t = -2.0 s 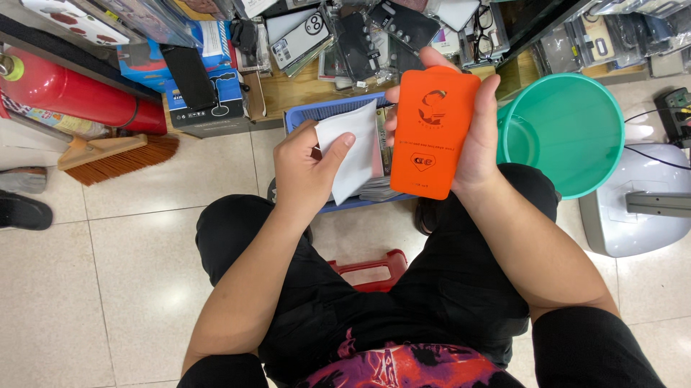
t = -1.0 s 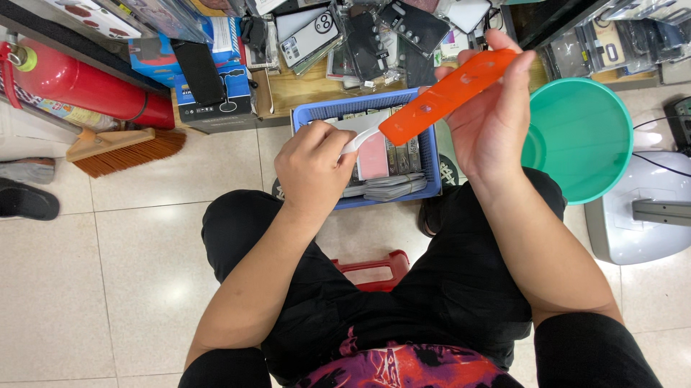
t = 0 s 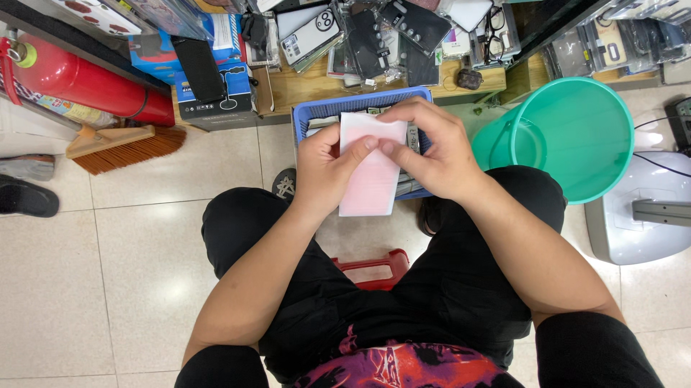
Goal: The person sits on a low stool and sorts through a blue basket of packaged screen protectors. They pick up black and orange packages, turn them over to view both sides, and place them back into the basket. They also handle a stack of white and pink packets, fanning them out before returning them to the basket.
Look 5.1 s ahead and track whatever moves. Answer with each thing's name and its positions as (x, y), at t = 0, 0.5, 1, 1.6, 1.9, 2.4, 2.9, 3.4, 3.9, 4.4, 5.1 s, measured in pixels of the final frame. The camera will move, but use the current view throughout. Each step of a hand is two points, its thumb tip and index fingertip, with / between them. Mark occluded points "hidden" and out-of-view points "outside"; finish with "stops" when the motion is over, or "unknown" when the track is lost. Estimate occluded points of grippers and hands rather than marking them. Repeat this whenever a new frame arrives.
orange screen protector: (370, 167) (341, 145) (362, 142) (386, 209) (378, 189) (340, 173) (356, 154) (325, 159) (329, 166) stops
white foam sleeve: (370, 165) (339, 140) (361, 136) (386, 205) (379, 187) (341, 172) (356, 152) (325, 159) (329, 165) stops
orange screen protector: (373, 142) (373, 142) (373, 142) (373, 142) (373, 142) (373, 142) (373, 142) (373, 142) (373, 142) (369, 146) (395, 72)
white foam sleeve: (373, 140) (373, 140) (373, 140) (373, 140) (373, 140) (373, 140) (373, 140) (373, 140) (373, 140) (369, 145) (396, 72)
left hand: (379, 134)/(367, 149) (305, 96)/(317, 121) (337, 115)/(335, 135) (375, 159)/(369, 181) (367, 141)/(370, 157) (301, 125)/(314, 143) (259, 163)/(258, 160) (263, 211)/(258, 207) (266, 213)/(260, 209) (270, 215)/(266, 212) (247, 194)/(258, 194)
right hand: (381, 144)/(379, 118) (342, 199)/(341, 209) (355, 152)/(355, 170) (383, 149)/(386, 171) (397, 121)/(392, 140) (360, 198)/(359, 210) (363, 177)/(364, 182) (341, 180)/(342, 172) (347, 166)/(361, 146) (361, 172)/(391, 154) (409, 91)/(428, 98)

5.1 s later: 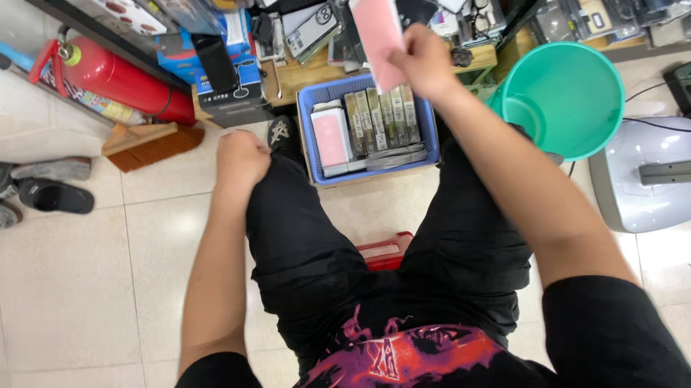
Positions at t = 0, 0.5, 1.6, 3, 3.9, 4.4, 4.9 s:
orange screen protector: (379, 39) (477, 72) (349, 14) (324, 34) (406, 26) (388, 44) (363, 87)
white foam sleeve: (379, 39) (477, 70) (348, 9) (330, 56) (382, 111) (371, 109) (339, 98)
left hand: (256, 156)/(266, 157) (260, 150)/(255, 157) outside (297, 28)/(362, 29) (370, 87)/(422, 98) (352, 60)/(405, 65) (346, 52)/(387, 58)
right hand: (391, 51)/(407, 54) (480, 89)/(489, 98) (363, 41)/(371, 39) (351, 104)/(344, 113) outside outside (377, 25)/(348, 39)

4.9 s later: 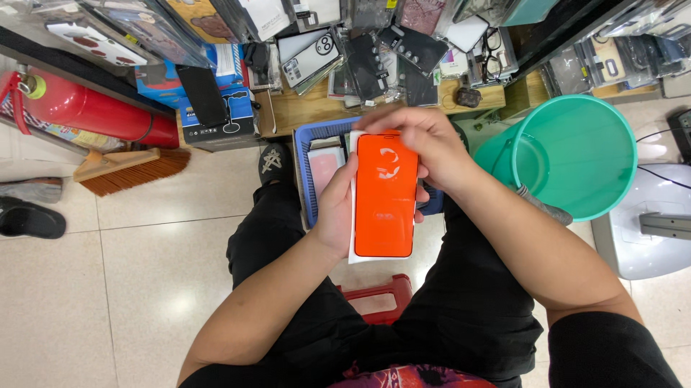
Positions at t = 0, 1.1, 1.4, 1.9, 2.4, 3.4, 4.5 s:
orange screen protector: (384, 195) (338, 176) (324, 170) (358, 190) (354, 185) (369, 197) (374, 203)
white foam sleeve: (354, 200) (294, 132) (276, 123) (319, 139) (313, 138) (338, 147) hidden
left hand: (366, 150)/(411, 151) (292, 144)/(353, 131) (274, 137)/(340, 124) (320, 154)/(372, 144) (315, 149)/(365, 131) (335, 155)/(396, 163) (349, 161)/(403, 160)
right hand: (409, 135)/(368, 131) (358, 259)/(325, 208) (355, 298)/(315, 251) (381, 210)/(348, 159) (389, 204)/(370, 129) (401, 179)/(372, 115) (384, 203)/(349, 144)

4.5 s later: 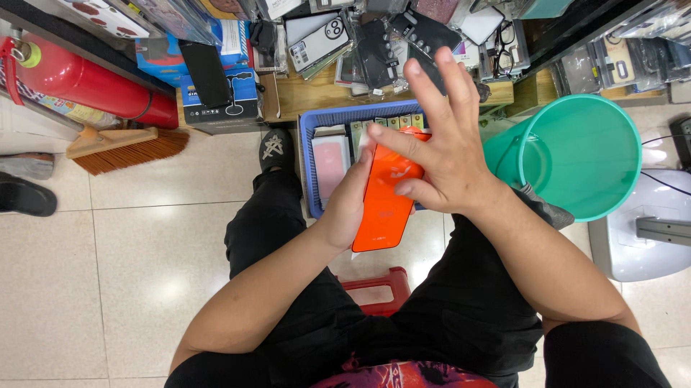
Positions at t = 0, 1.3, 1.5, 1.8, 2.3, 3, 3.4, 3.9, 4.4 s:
orange screen protector: (388, 192) (367, 161) (338, 138) (313, 129) (313, 130) (301, 131) (314, 134) (351, 150) (379, 176)
white foam sleeve: hidden (332, 171) (310, 159) (294, 159) (298, 167) (294, 183) (304, 178) (333, 166) (371, 183)
left hand: (365, 147)/(419, 150) (330, 122)/(379, 104) (292, 112)/(346, 87) (262, 106)/(314, 77) (258, 106)/(281, 67) (239, 109)/(267, 63) (255, 109)/(279, 68) (332, 124)/(329, 76) (407, 179)/(395, 110)
right hand: (403, 191)/(369, 128) (415, 176)/(392, 101) (403, 199)/(368, 136) (399, 219)/(361, 162) (380, 257)/(338, 203) (397, 228)/(364, 167) (388, 243)/(355, 184) (389, 248)/(350, 197) (417, 200)/(385, 138)

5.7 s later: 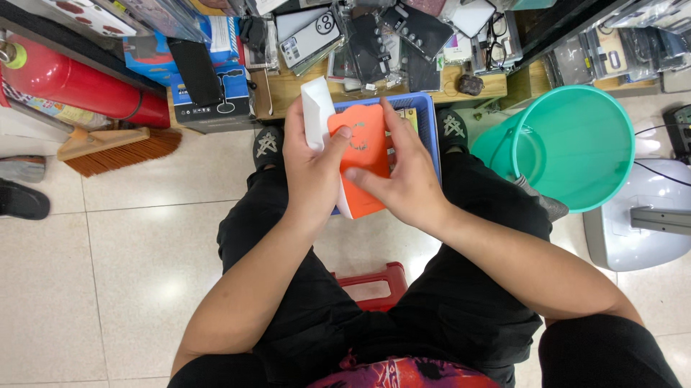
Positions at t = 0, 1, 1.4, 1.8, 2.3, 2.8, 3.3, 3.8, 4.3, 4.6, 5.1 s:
orange screen protector: (362, 158) (449, 127) (439, 131) (478, 107) (461, 116) (429, 134) (397, 161) (386, 184) (352, 167) (356, 150) (380, 163)
white foam sleeve: (321, 129) (333, 149) (356, 153) (372, 157) (393, 213) (405, 201) (396, 184) (386, 181) (351, 163) (355, 145) (380, 158)
left hand: (346, 132)/(315, 94) (335, 134)/(339, 115) (353, 130)/(352, 123) (373, 148)/(362, 159) (416, 195)/(415, 188) (413, 171)/(418, 166) (402, 154)/(394, 168) (388, 148)/(381, 161) (322, 113)/(328, 131) (319, 105)/(336, 124) (366, 134)/(358, 149)
right hand: (350, 171)/(385, 101) (519, 82)/(414, 95) (493, 100)/(416, 67) (553, 71)/(485, 26) (528, 66)/(450, 45) (481, 83)/(435, 55) (444, 115)/(417, 99) (414, 145)/(397, 133) (356, 201)/(351, 205) (357, 185)/(355, 195) (369, 143)/(362, 153)

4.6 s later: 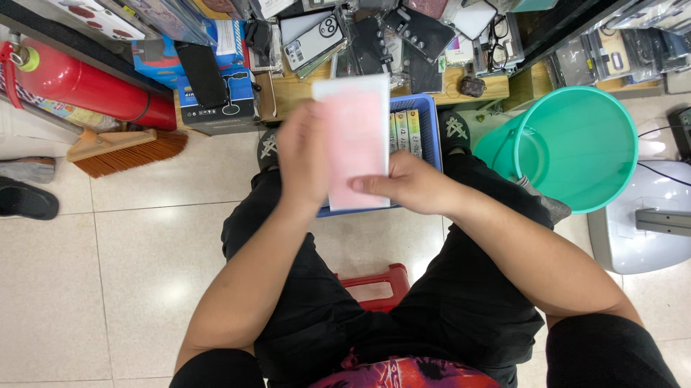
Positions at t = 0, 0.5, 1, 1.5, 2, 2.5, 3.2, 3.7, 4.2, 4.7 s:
orange screen protector: (355, 148) (379, 160) (370, 146) (341, 161) (332, 155) (334, 155) (338, 137) (344, 141) (354, 148) (370, 158)
white foam sleeve: (354, 142) (379, 156) (371, 141) (341, 159) (332, 154) (334, 154) (337, 136) (343, 139) (353, 144) (369, 154)
stack of white and pink packets: (346, 140) (346, 140) (346, 140) (346, 140) (346, 140) (331, 159) (329, 159) (368, 189) (371, 175) (389, 310)
left hand: (319, 103)/(336, 122) (365, 132)/(357, 146) (357, 121)/(342, 136) (304, 108)/(298, 106) (315, 110)/(296, 92) (328, 124)/(319, 107) (318, 113)/(296, 94) (358, 160)/(340, 142) (367, 154)/(354, 144) (351, 161)/(362, 116)
right hand: (357, 182)/(355, 192) (368, 140)/(362, 151) (389, 103)/(386, 113) (352, 160)/(351, 166) (324, 175)/(349, 156) (325, 170)/(347, 160) (337, 151)/(339, 143) (372, 162)/(372, 141) (371, 159)/(378, 145) (375, 186)/(367, 173)

